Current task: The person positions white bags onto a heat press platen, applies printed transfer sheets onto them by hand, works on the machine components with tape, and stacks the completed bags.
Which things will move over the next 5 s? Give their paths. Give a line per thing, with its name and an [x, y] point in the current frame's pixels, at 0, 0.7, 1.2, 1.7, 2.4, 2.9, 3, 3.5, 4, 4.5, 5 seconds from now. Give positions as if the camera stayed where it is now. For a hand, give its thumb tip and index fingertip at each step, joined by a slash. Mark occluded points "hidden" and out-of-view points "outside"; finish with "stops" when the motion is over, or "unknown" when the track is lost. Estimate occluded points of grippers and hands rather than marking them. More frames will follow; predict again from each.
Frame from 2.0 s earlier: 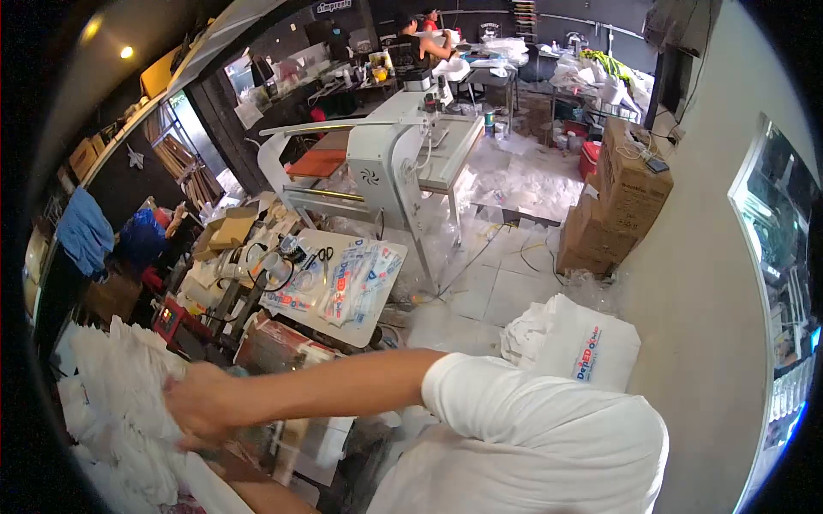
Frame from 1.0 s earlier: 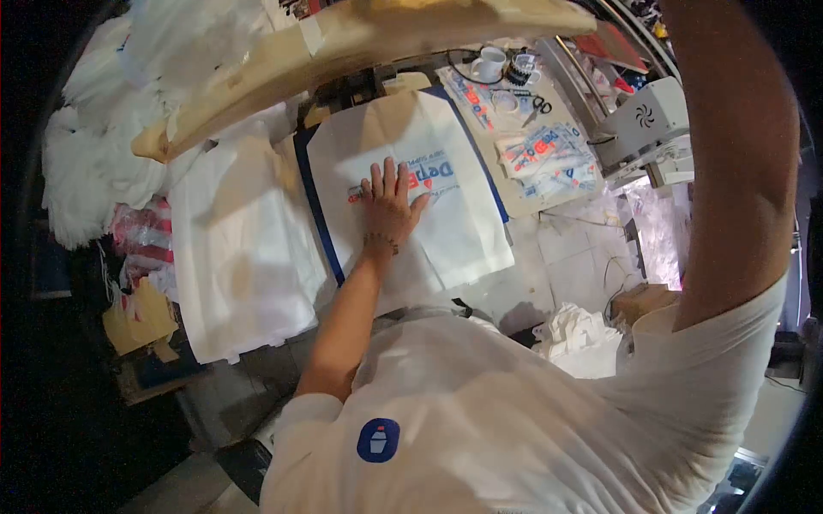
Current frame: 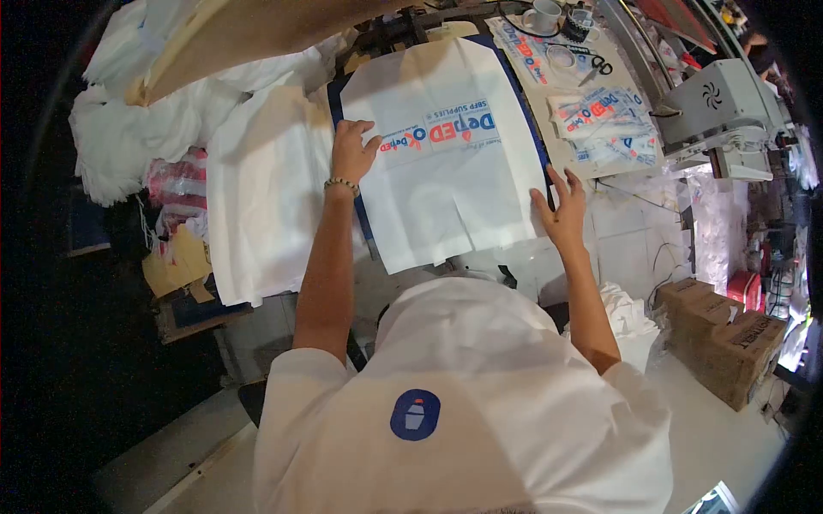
white tote bag: [437, 154] [446, 154] [452, 149] [545, 190] [642, 401] [627, 381] [634, 384] [641, 370] stops
clear logo transfer sheet: [435, 132] [439, 138] [474, 167] hidden hidden hidden hidden hidden hidden hidden hidden
left hand: [377, 135]/[369, 121] [419, 161]/[419, 159] [478, 199]/[478, 194] [503, 299]/[505, 282] [529, 311]/[530, 300] [511, 318]/[508, 307] [509, 318]/[506, 306] [487, 306]/[481, 293] [456, 212]/[455, 192] [233, 180]/[221, 179] [223, 176]/[207, 181]
right hand: [532, 189]/[548, 164] [542, 208]/[556, 189] [542, 157]/[543, 151] [576, 193]/[587, 157] [610, 383]/[609, 399] [593, 373]/[587, 393] [609, 363]/[607, 379] [613, 334]/[623, 343] [552, 212]/[557, 203] [463, 174]/[470, 135] [463, 174]/[470, 134]

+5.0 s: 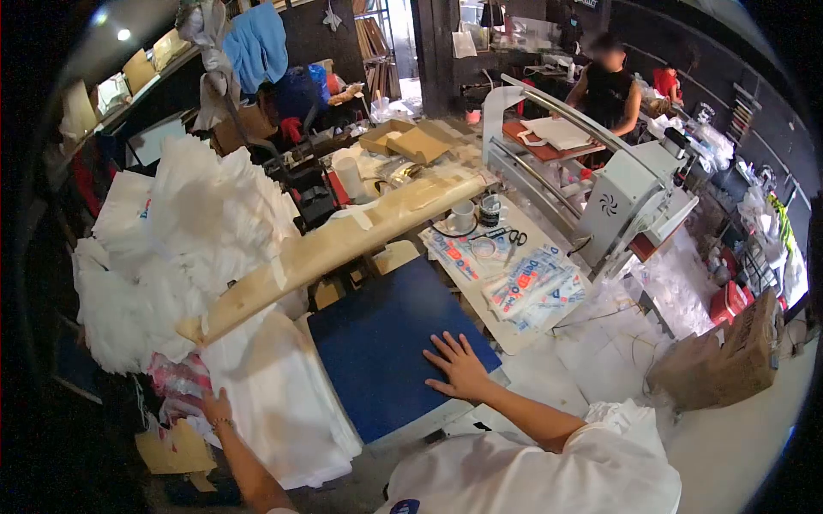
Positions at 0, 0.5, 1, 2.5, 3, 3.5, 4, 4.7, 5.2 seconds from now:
white tote bag: [280, 398] [280, 398] [280, 398] [340, 423] [402, 401] [410, 372] [407, 357] stops
heat press upper platen with lever: [332, 251] [332, 251] [332, 251] [332, 251] [332, 251] [332, 251] [332, 251] [332, 251] [314, 250]
clear logo transfer sheet: hidden hidden hidden [529, 280] [529, 280] [529, 280] [529, 280] [526, 277] [509, 265]
left hand: [226, 387]/[210, 388] [221, 392]/[214, 403] [222, 394]/[214, 403] [341, 464]/[325, 450] [374, 434]/[355, 416] [350, 365]/[338, 363] [345, 354]/[323, 352] [296, 147]/[295, 87] [227, 7]/outside
right hand: [429, 379]/[426, 348] [428, 378]/[427, 348] [427, 379]/[426, 349] [412, 417]/[407, 376] [481, 424]/[465, 407] [498, 401]/[487, 400] [504, 332]/[511, 328] [514, 307]/[515, 302] [514, 278]/[518, 266]

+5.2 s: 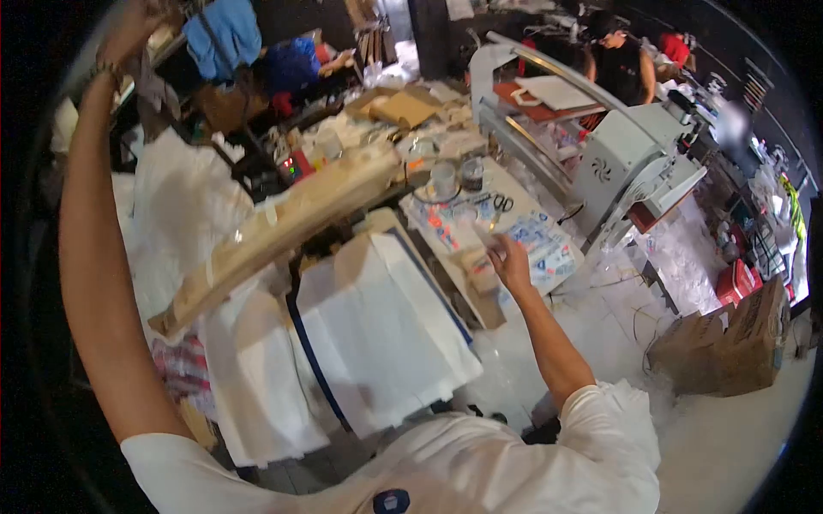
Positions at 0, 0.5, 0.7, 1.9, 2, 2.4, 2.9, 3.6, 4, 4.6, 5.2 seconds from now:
heat press upper platen with lever: [283, 229] [298, 220] [302, 218] [312, 261] [321, 283] [399, 325] [383, 323] [380, 316] stops
clear logo transfer sheet: [481, 236] [366, 323] [358, 330] [369, 331] [369, 330] hidden hidden hidden hidden hidden hidden
left hand: [162, 22]/outside [216, 293]/[201, 252] [258, 353]/[244, 321] [300, 439]/[266, 422] [314, 458]/[274, 446] [431, 440]/[396, 444] [435, 407]/[419, 404] [486, 342]/[482, 322] [480, 357]/[477, 340] [469, 350]/[469, 331] [464, 344]/[461, 330]
right hand: [487, 251]/[492, 238] [338, 363]/[335, 343] [354, 356]/[352, 326] [372, 346]/[371, 318] [378, 355]/[378, 327] [480, 415]/[489, 413] [466, 428]/[477, 418] [420, 448]/[384, 418] [412, 445]/[390, 420] [409, 449]/[394, 426] [410, 447]/[401, 427]

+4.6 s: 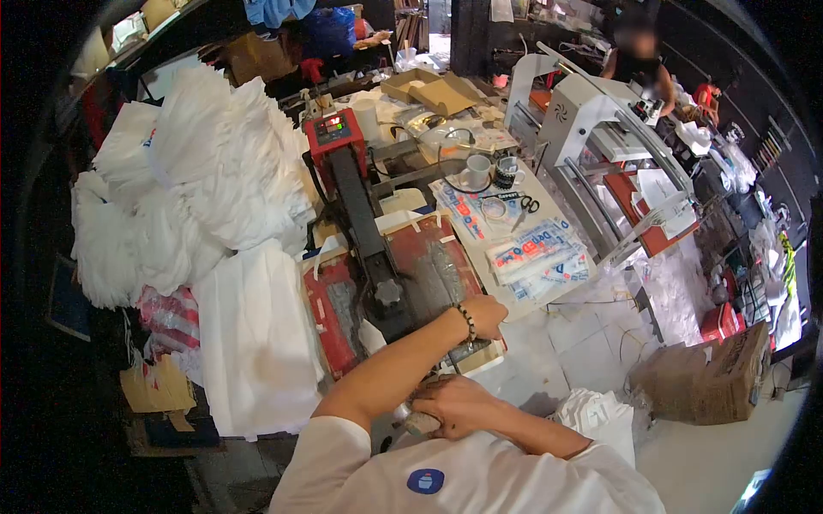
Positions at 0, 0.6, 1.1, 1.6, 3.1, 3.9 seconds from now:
heat press upper platen with lever: [396, 293] [397, 294] [398, 308] [404, 317] stops
left hand: [496, 336]/[496, 318] [491, 330]/[487, 316] [480, 289]/[475, 270] [396, 299]/[364, 266] [390, 285]/[363, 278] [390, 284]/[366, 281]

